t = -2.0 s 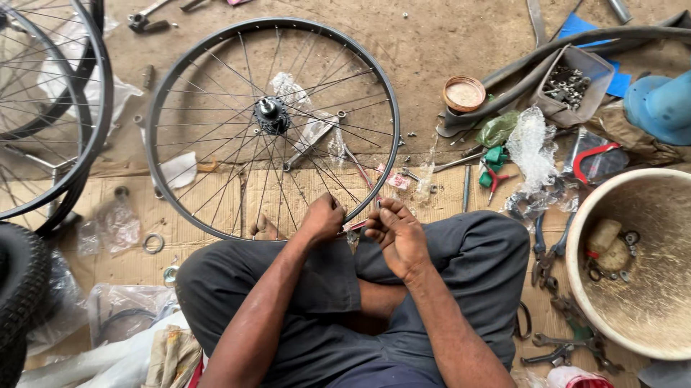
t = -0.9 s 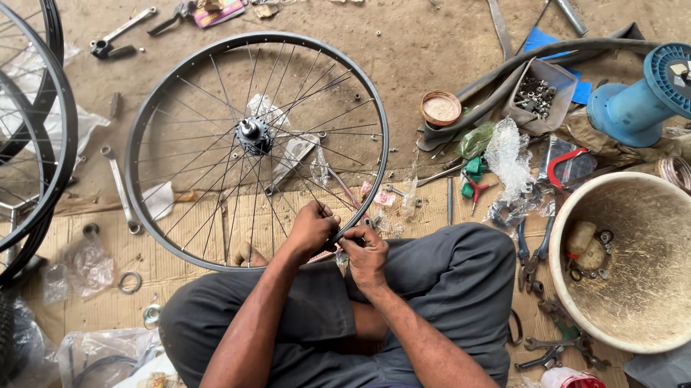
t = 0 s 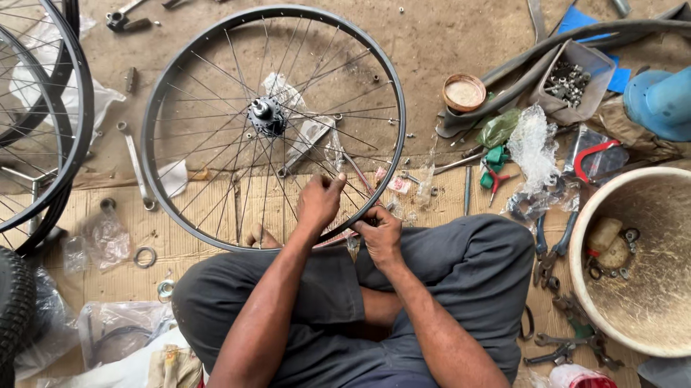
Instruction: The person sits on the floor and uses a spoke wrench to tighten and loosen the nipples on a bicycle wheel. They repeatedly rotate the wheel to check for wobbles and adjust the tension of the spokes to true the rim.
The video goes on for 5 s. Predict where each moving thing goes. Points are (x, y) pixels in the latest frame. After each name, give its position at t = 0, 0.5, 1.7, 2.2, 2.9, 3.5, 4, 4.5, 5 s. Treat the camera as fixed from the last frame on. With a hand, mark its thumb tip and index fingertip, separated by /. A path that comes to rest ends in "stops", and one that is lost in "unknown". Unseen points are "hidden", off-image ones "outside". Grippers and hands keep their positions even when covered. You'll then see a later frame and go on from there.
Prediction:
left hand: (343, 176)/(330, 187) (351, 198)/(342, 200) (354, 199)/(344, 202) (358, 203)/(352, 203) (358, 203)/(347, 207) (356, 203)/(346, 208) (355, 205)/(347, 209) (326, 218)/(315, 210) (356, 202)/(352, 201)
right hand: (354, 221)/(357, 218) (357, 218)/(361, 216) (358, 218)/(365, 215) (359, 218)/(362, 214) (361, 215)/(361, 212) (360, 215)/(360, 212) (358, 218)/(359, 216) (413, 194)/(408, 186) (422, 189)/(415, 188)

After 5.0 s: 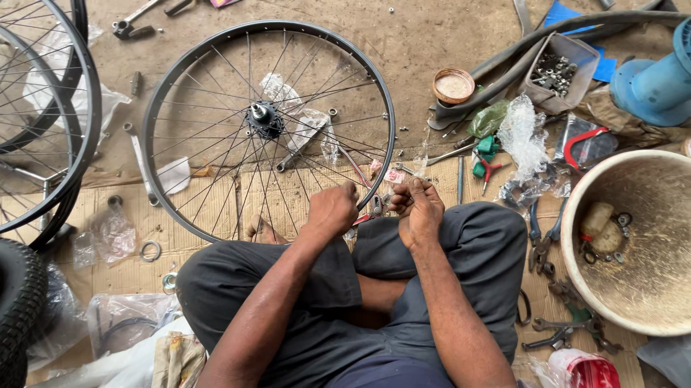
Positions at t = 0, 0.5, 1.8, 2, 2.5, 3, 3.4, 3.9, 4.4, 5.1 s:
dark grey spoked bicycle wheel: (268, 130) (299, 128) (290, 117) (289, 118) (293, 118) (295, 120) (294, 119) stops
left hand: (353, 196)/(350, 196) (356, 219)/(349, 221) (366, 195)/(366, 203) (366, 194)/(364, 204) (370, 199)/(364, 204) (369, 198)/(361, 203) (368, 201)/(363, 208) (359, 187)/(361, 193) (365, 197)/(356, 202) (366, 194)/(357, 202)
right hand: (417, 181)/(411, 181) (420, 186)/(418, 184) (371, 214)/(374, 211) (370, 214)/(377, 211) (370, 214)/(377, 211) (371, 213)/(376, 209) (372, 213)/(377, 210) (370, 213)/(376, 208) stops

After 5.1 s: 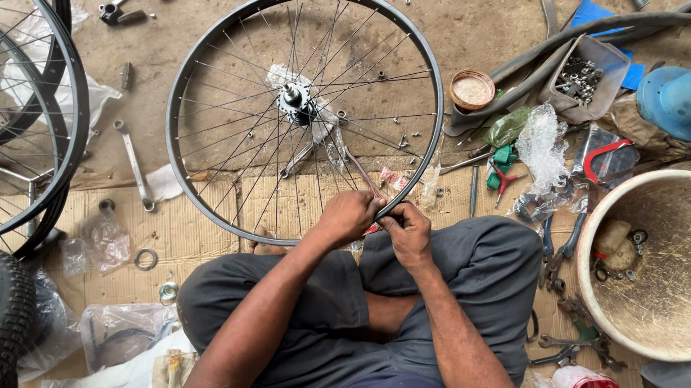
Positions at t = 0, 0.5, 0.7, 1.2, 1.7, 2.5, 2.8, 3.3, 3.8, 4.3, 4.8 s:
dark grey spoked bicycle wheel: (302, 113) (304, 115) (304, 118) (305, 111) (305, 112) (291, 117) (288, 121) (270, 124) (263, 126) (271, 125) (270, 117)
left hand: (381, 201)/(370, 208) (380, 205)/(375, 208) (380, 205)/(367, 214) (377, 201)/(373, 205) (374, 208)/(370, 212) (364, 211)/(353, 218) (342, 222)/(331, 226) (310, 153)/(288, 150) (282, 137)/(289, 134) (329, 166)/(337, 178) (345, 198)/(338, 201)
right hand: (380, 217)/(386, 216) (382, 221)/(385, 220) (382, 221)/(385, 220) (385, 218)/(387, 217) (377, 219)/(384, 216) (427, 198)/(424, 194) (439, 196)/(435, 187) (408, 190)/(405, 192) (377, 198)/(377, 200) (381, 199)/(380, 199) (364, 220)/(364, 214)

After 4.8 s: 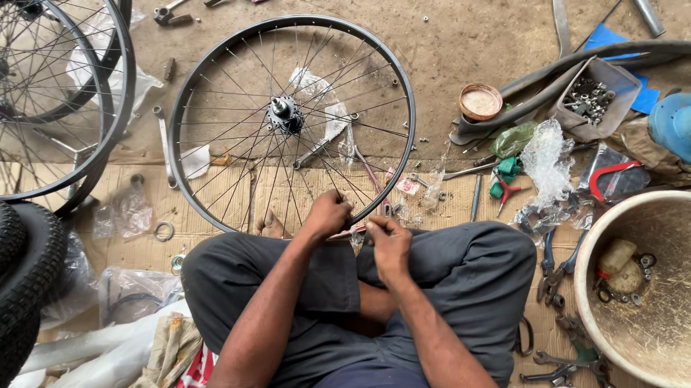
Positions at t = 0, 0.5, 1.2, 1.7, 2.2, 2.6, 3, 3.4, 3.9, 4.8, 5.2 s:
left hand: (352, 203)/(345, 206) (357, 198)/(352, 199) (358, 209)/(354, 206) (364, 203)/(354, 208) (366, 205)/(363, 207) (364, 202)/(358, 205) (364, 203)/(357, 207) (365, 204)/(355, 210) (350, 213)/(349, 206) (359, 201)/(358, 209) (367, 202)/(365, 209)
right hand: (368, 224)/(368, 218) (360, 222)/(363, 219) (364, 216)/(369, 214) (367, 216)/(371, 212) (372, 216)/(375, 213) (372, 212)/(374, 210) (371, 212)/(373, 210) (370, 214)/(372, 213) (418, 200)/(414, 191) (372, 221)/(368, 215) (365, 220)/(368, 219)

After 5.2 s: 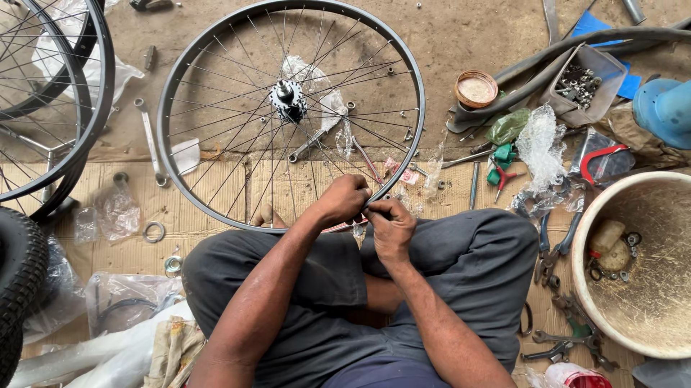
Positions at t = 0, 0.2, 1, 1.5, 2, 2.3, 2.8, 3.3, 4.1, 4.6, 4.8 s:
dark grey spoked bicycle wheel: (290, 113) (291, 112) (292, 113) (295, 111) (295, 115) (296, 117) (294, 116) (295, 115) (287, 129) (279, 124) (277, 122)
left hand: (369, 190)/(366, 197) (368, 191)/(366, 199) (370, 188)/(368, 198) (369, 192)/(365, 199) (372, 188)/(360, 196) (371, 192)/(358, 200) (369, 194)/(361, 197) (368, 196)/(365, 205) (355, 216)/(345, 222) (300, 164)/(295, 165) (290, 141)/(296, 145)
right hand: (366, 209)/(370, 208) (367, 207)/(373, 206) (371, 206)/(373, 205) (374, 201)/(377, 198) (372, 206)/(376, 202) (375, 207)/(377, 202) (378, 208)/(379, 204) (381, 208)/(383, 204) (377, 216)/(379, 213) (307, 147)/(312, 139) (310, 163)/(315, 161)

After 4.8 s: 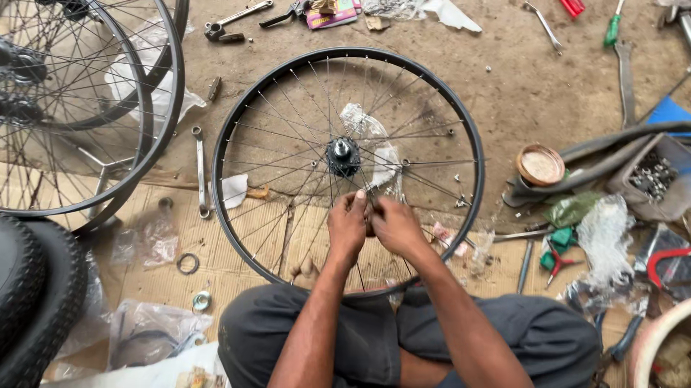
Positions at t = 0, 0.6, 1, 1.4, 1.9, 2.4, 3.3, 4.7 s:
dark grey spoked bicycle wheel: (348, 169) (348, 162) (350, 164) (350, 161) (356, 155) (338, 160) (353, 164) (360, 160)
left hand: (360, 193)/(362, 195) (366, 192)/(372, 191) (353, 191)/(358, 190) (352, 192)/(357, 189) (349, 192)/(355, 191) (380, 198)/(383, 192) (385, 265)/(374, 259) (417, 249)/(407, 249)
right hand: (372, 213)/(377, 211) (377, 233)/(377, 211) (394, 153)/(379, 156) (396, 135)/(393, 136) (415, 114)/(410, 119) (410, 220)/(408, 207) (491, 207)/(493, 187) (536, 193)/(541, 191)

